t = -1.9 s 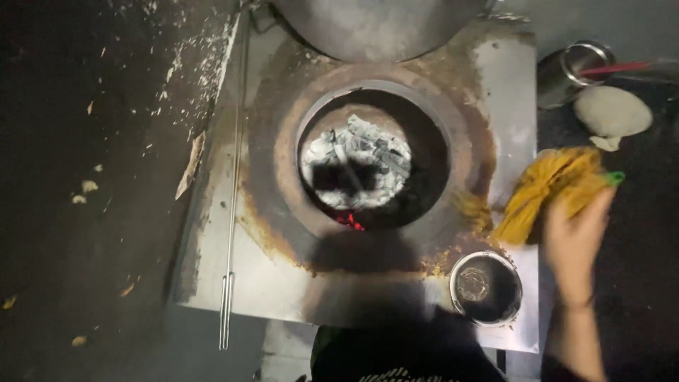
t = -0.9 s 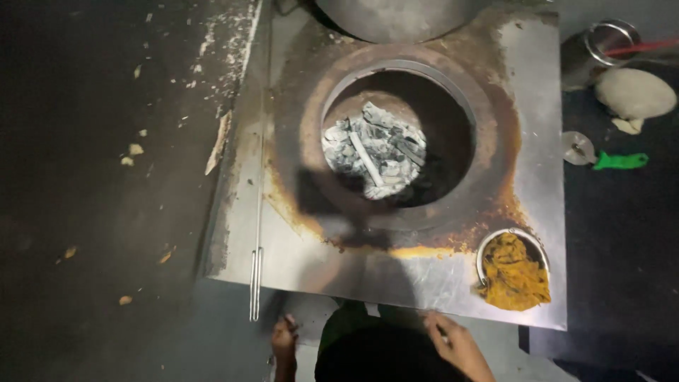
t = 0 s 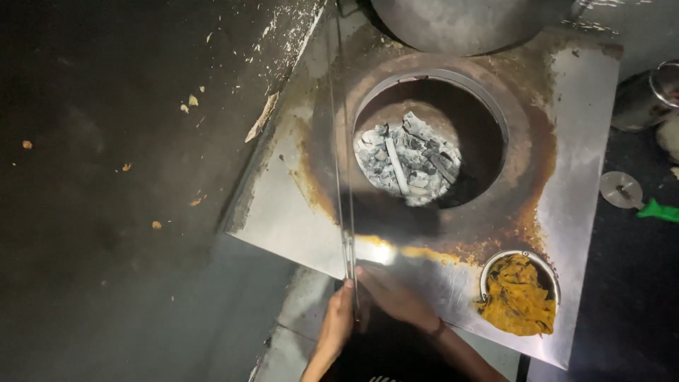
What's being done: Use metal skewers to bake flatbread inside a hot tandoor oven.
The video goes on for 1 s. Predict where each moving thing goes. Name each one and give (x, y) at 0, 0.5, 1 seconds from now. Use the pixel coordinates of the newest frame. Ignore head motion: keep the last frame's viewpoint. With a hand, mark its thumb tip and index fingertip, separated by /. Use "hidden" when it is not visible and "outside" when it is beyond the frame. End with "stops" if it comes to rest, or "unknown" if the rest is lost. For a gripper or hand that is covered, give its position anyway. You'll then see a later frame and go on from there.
hooked metal skewer: (349, 175) (350, 174) (325, 220)
flat-tipped metal skewer: (338, 180) (310, 188) (314, 205)
left hand: (345, 281)/(359, 286) (307, 288)/(320, 297) (310, 290)/(321, 304)
right hand: (360, 276)/(354, 286) (360, 280)/(356, 291) (317, 313)/(324, 330)

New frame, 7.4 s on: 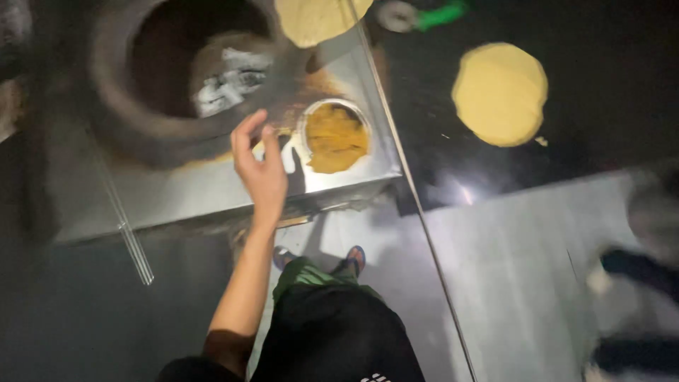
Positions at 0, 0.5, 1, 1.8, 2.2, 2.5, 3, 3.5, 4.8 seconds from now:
hooked metal skewer: hidden (324, 144) (193, 116) (216, 84) (212, 84) (210, 77) (206, 68) (211, 70) (204, 74)
flat-tipped metal skewer: (109, 191) (109, 191) (65, 165) (52, 141) (93, 189) (201, 194) (99, 183) (102, 132) (120, 110)
thin yellow flatbread: hidden (198, 31) (44, 24) (90, 19) (90, 22) (92, 22) (52, 7) stops
left hand: (266, 130)/(259, 116) (109, 236)/(86, 238) (99, 247)/(106, 251) (107, 257)/(117, 266) (144, 313)/(157, 327) (208, 364)/(217, 364) (103, 310)/(128, 287) (112, 179)/(129, 168) (145, 164)/(153, 155)

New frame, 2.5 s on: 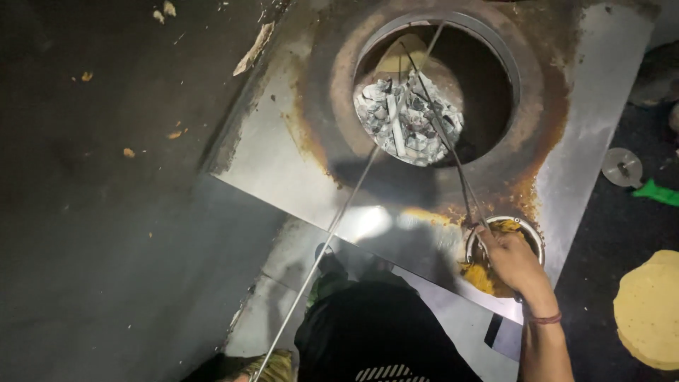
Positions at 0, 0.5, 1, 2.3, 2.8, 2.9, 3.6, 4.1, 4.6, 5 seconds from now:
hooked metal skewer: (459, 164) (473, 168) (475, 172) (469, 174) (470, 176) (471, 177) (474, 178) (472, 178) (472, 178) (465, 179)
flat-tipped metal skewer: (343, 212) (334, 219) (374, 189) (391, 169) (408, 169) (410, 168) (415, 160) (396, 173) (387, 178) (382, 179)
thin yellow flatbread: (401, 56) (411, 59) (416, 65) (414, 59) (423, 60) (423, 61) (426, 60) (423, 63) (413, 65) (415, 65)
left hand: (271, 368)/(276, 370) (285, 340)/(304, 322) (364, 243)/(375, 234) (386, 236)/(391, 225) (405, 234)/(412, 222) (408, 232)/(415, 221) (415, 220)/(421, 212) (403, 232)/(407, 220) (395, 238)/(398, 227) (386, 236)/(393, 225)
right hand: (481, 229)/(496, 264) (494, 221)/(502, 257) (496, 221)/(511, 254) (487, 235)/(500, 258) (488, 234)/(504, 256) (488, 235)/(504, 256) (490, 236)/(500, 255) (490, 237)/(500, 255) (490, 238)/(501, 255) (479, 239)/(487, 257)

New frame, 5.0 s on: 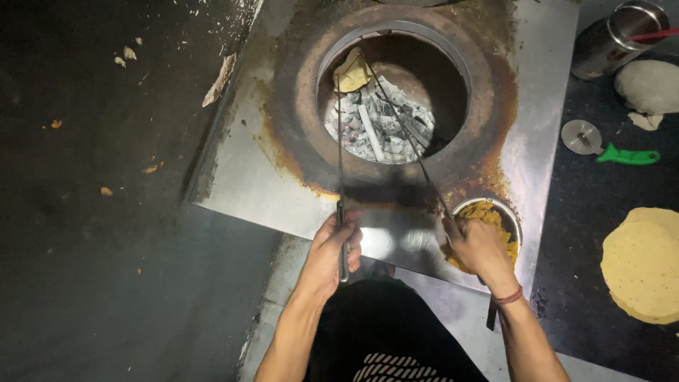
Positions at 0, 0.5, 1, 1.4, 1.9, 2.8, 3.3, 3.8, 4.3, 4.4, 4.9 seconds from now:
hooked metal skewer: (423, 167) (421, 171) (420, 171) (419, 171) (420, 177) (434, 181) (430, 169) stops
left hand: (351, 226)/(357, 216) (343, 223)/(351, 214) (339, 232)/(348, 222) (343, 235)/(350, 224) (355, 221)/(360, 215) (348, 206)/(355, 198) (343, 209)/(351, 201) (343, 211)/(351, 203) (344, 219)/(352, 210) (345, 219)/(352, 211) (354, 225)/(358, 214)
right hand: (445, 220)/(457, 237) (440, 222)/(451, 241) (441, 225)/(452, 239) (438, 223)/(448, 242) (437, 223)/(443, 248) (451, 230)/(458, 257) (446, 214)/(453, 231) (447, 209)/(458, 226) (446, 209)/(458, 227) (447, 209)/(457, 227) (447, 220)/(456, 240)

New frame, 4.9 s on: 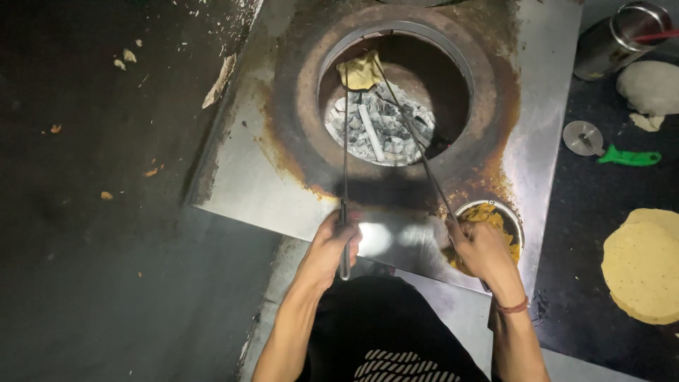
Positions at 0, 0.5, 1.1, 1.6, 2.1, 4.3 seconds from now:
hooked metal skewer: (432, 174) (426, 188) (445, 188) (437, 173) (436, 172) outside
flat-tipped metal skewer: (346, 170) (352, 171) (337, 169) (337, 169) (338, 169) (216, 185)
thin yellow flatbread: (360, 70) (358, 68) (366, 66) (361, 70) (361, 71) outside
left hand: (356, 226)/(360, 216) (360, 226)/(364, 216) (342, 220)/(350, 212) (339, 220)/(348, 212) (339, 220)/(349, 212) (201, 273)/(213, 260)
right hand: (449, 222)/(457, 242) (447, 244)/(451, 260) (462, 243)/(471, 271) (448, 208)/(452, 225) (448, 206)/(452, 223) outside

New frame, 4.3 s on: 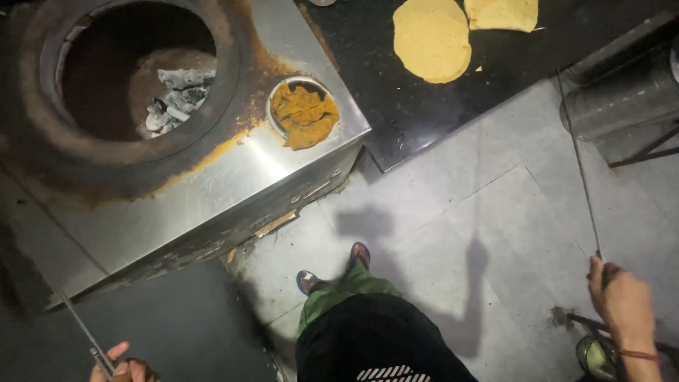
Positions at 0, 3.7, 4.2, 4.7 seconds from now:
hooked metal skewer: (581, 175) hidden hidden (283, 128)
flat-tipped metal skewer: (48, 281) hidden (39, 218) (39, 218)
thin yellow flatbread: (432, 37) hidden hidden (126, 72)
left hand: (120, 364)/(122, 343) outside (159, 178)/(144, 173) (123, 285)/(105, 301)

